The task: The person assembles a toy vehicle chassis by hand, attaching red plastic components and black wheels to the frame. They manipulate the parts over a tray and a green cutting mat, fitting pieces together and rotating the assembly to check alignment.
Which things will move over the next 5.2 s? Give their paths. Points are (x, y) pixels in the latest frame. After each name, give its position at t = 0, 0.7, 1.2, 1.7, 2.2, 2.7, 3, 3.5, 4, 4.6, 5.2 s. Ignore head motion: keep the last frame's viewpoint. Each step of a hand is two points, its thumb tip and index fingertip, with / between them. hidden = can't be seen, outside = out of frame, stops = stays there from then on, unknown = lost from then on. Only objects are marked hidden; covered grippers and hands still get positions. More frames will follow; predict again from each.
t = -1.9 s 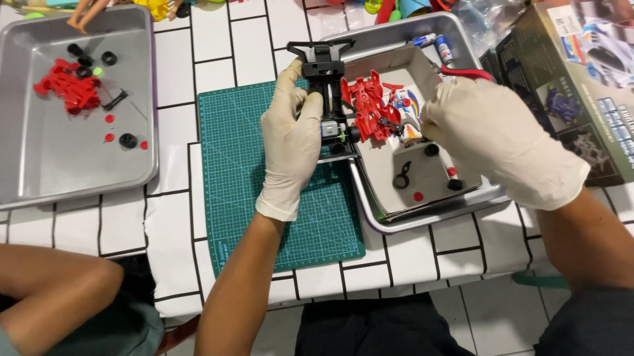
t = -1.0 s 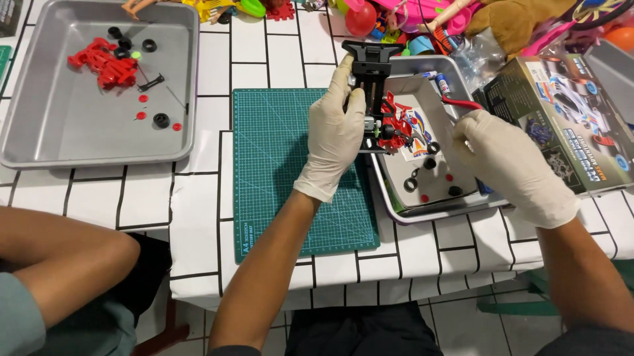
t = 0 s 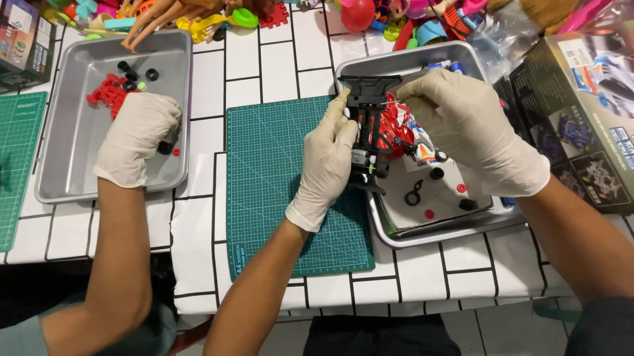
black toy car chassis: (368, 132) (369, 131) (378, 130) (381, 132) (380, 131) (383, 132) (383, 132) (379, 131) (378, 133) (383, 137) (388, 143)
thin metal axle: (392, 102) (396, 104) (403, 110) (402, 108) (403, 109) (404, 111) (405, 111) (404, 110) (391, 112) (382, 116) hidden
left hand: (351, 123)/(346, 88) (352, 127)/(344, 89) (365, 131)/(351, 96) (366, 135)/(355, 100) (362, 133)/(354, 99) (364, 135)/(358, 101) (365, 135)/(359, 101) (364, 134)/(354, 98) (361, 134)/(354, 101) (371, 136)/(364, 106) (379, 144)/(376, 112)
right hand: (408, 96)/(403, 93) (411, 94)/(409, 99) (401, 111)/(412, 94) (405, 106)/(411, 105) (412, 106)/(407, 106) (408, 107)/(410, 110) (407, 112)/(413, 110) (406, 105)/(410, 111) (410, 108)/(404, 104) (384, 127)/(398, 104) (398, 110)/(407, 105)

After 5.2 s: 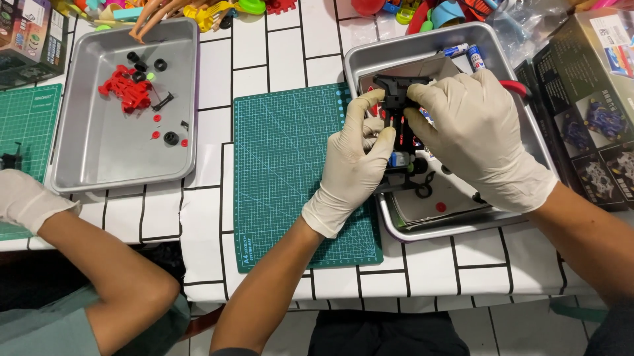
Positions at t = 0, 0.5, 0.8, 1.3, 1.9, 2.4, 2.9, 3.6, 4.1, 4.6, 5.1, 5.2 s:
black toy car chassis: (398, 131) (397, 133) (398, 135) (362, 108) (361, 106) (361, 106) (372, 111) (380, 116) (392, 121) stops
black wheel hub: (446, 169) (446, 169) (446, 169) (446, 169) (446, 169) (438, 154) (434, 106) (430, 83) (421, 85) stops
left hand: (389, 131)/(386, 97) (390, 130)/(387, 100) (389, 130)/(387, 100) (347, 103)/(337, 76) (344, 101)/(335, 75) (344, 102)/(335, 74) (355, 106)/(347, 76) (364, 110)/(361, 78) (375, 116)/(373, 83) stops
right hand: (410, 95)/(419, 89) (411, 101)/(423, 103) (412, 104)/(421, 100) (451, 127)/(456, 137) (474, 133)/(476, 142) (435, 160)/(439, 158) (437, 110)/(420, 84) (438, 86)/(434, 71) (431, 92)/(423, 77) (432, 94)/(423, 76) (426, 90)/(426, 74) (426, 90)/(425, 73)

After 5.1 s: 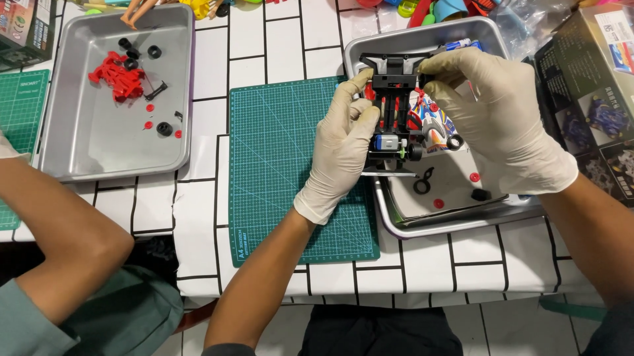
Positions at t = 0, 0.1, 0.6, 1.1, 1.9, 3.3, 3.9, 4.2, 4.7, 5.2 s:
black toy car chassis: (393, 113) (393, 112) (394, 113) (392, 110) (393, 112) (386, 103) (378, 83) (416, 110) (418, 129) (377, 91)
black wheel hub: (426, 79) (426, 79) (425, 81) (422, 77) (422, 82) (413, 71) (368, 42) (379, 107) hidden hidden
left hand: (374, 107)/(371, 71) (375, 106)/(371, 71) (375, 107)/(373, 73) (374, 106)/(371, 68) (376, 107)/(373, 72) (368, 104)/(359, 69) (352, 97)/(347, 69) (345, 90)/(385, 77) (407, 158)/(419, 135) (381, 121)/(386, 86)
right hand: (428, 84)/(428, 67) (428, 85)/(427, 66) (432, 88)/(427, 68) (435, 77)/(429, 60) (433, 80)/(426, 67) (423, 79)/(419, 66) (427, 92)/(424, 52) (442, 70)/(446, 32) (416, 114)/(416, 71) (449, 118)/(453, 88)

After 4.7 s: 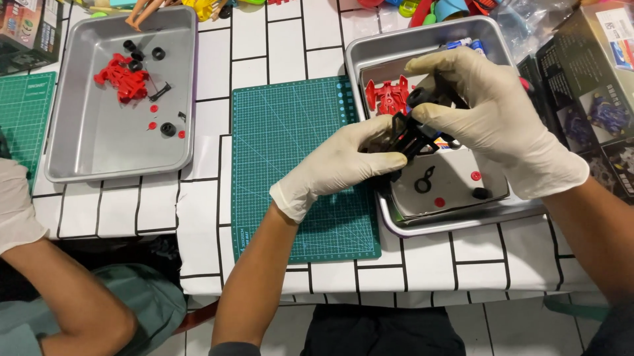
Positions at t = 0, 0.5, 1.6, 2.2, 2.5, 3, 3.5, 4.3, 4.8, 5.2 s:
black toy car chassis: (416, 129) (376, 91) (345, 69) (333, 69) (340, 69) (342, 80) (344, 83) stops
black wheel hub: (480, 193) (480, 193) (417, 110) (382, 103) (385, 106) (385, 106) (384, 106) (382, 116) stops
left hand: (405, 158)/(417, 135) (379, 121)/(384, 87) (360, 108)/(358, 66) (353, 110)/(348, 77) (357, 107)/(352, 72) (358, 109)/(353, 77) (357, 110)/(354, 76) (356, 115)/(347, 70) (338, 99)/(349, 68) (345, 97)/(340, 63)
right hand: (414, 114)/(413, 72) (447, 117)/(450, 88) (425, 120)/(410, 106) (388, 110)/(384, 89) (390, 111)/(383, 91) (391, 108)/(383, 90) (389, 109)/(384, 90) (386, 115)/(380, 97) (388, 111)/(376, 91) (384, 113)/(380, 100)

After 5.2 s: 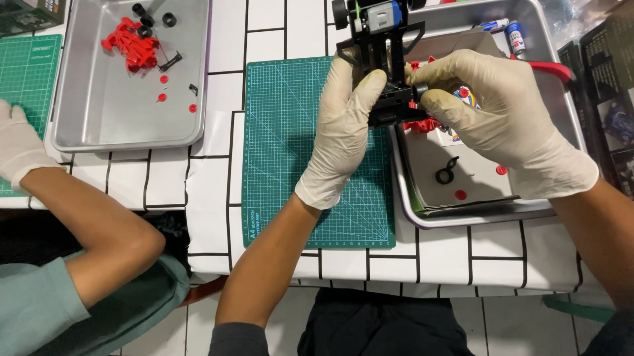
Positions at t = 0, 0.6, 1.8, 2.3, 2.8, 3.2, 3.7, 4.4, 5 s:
black toy car chassis: (382, 57) (382, 58) (383, 60) (372, 51) (362, 41) (359, 38) (366, 41) (386, 57) (401, 61)
black wheel hub: (420, 92) (417, 93) (418, 97) (413, 88) (407, 84) (400, 82) (413, 72) hidden hidden
black rubber tire: (445, 176) (445, 176) (445, 176) (443, 175) (448, 85) (412, 73) (423, 65) (447, 39) (466, 32)
left hand: (381, 72)/(377, 35) (380, 87)/(378, 47) (364, 67)/(379, 41) (374, 72)/(378, 39) (368, 68)/(376, 35) (365, 67)/(366, 27) (362, 78)/(372, 35) (377, 84)/(379, 52) (394, 86)/(400, 60)
right hand: (422, 93)/(418, 78) (421, 98)/(417, 77) (421, 99)/(414, 82) (445, 187)/(441, 180) (448, 101)/(441, 73) (414, 81)/(404, 54) (413, 78)/(420, 46) (461, 50)/(458, 16) (482, 31)/(476, 11)

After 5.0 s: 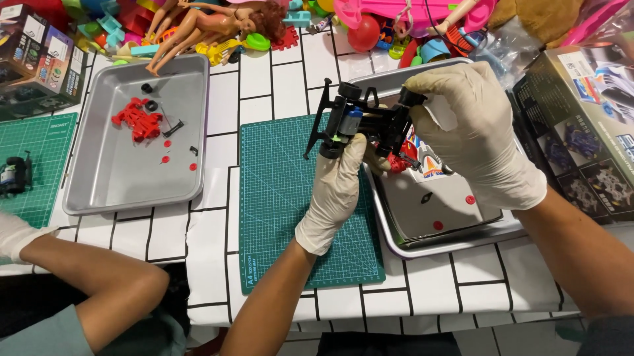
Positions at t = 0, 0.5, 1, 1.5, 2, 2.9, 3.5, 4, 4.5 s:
black toy car chassis: (367, 121) (358, 118) (370, 120) (375, 123) (369, 121) (358, 111) (355, 104) (345, 105) (416, 141)
black wheel hub: hidden hidden hidden hidden hidden (379, 144) hidden hidden (405, 97)
black rubber tire: (412, 97) (403, 87) (410, 88) (411, 92) (403, 92) (391, 94) (381, 93) (367, 85) (441, 120)
black rubber tire: (447, 169) hidden hidden hidden hidden hidden (446, 164) (412, 128) (452, 92)
left hand: (363, 140)/(366, 119) (355, 150)/(353, 133) (367, 140)/(367, 130) (360, 148)/(368, 136) (335, 145)/(368, 137) (357, 131)/(362, 125) (345, 123)/(351, 109) (353, 128)/(359, 154) (404, 186)/(405, 111)
right hand: (424, 96)/(414, 84) (397, 123)/(403, 70) (375, 143)/(407, 66) (375, 139)/(405, 69) (370, 131)/(400, 72) (378, 152)/(412, 62) (452, 175)/(439, 149) (419, 129)/(401, 123) (463, 72)/(436, 88)

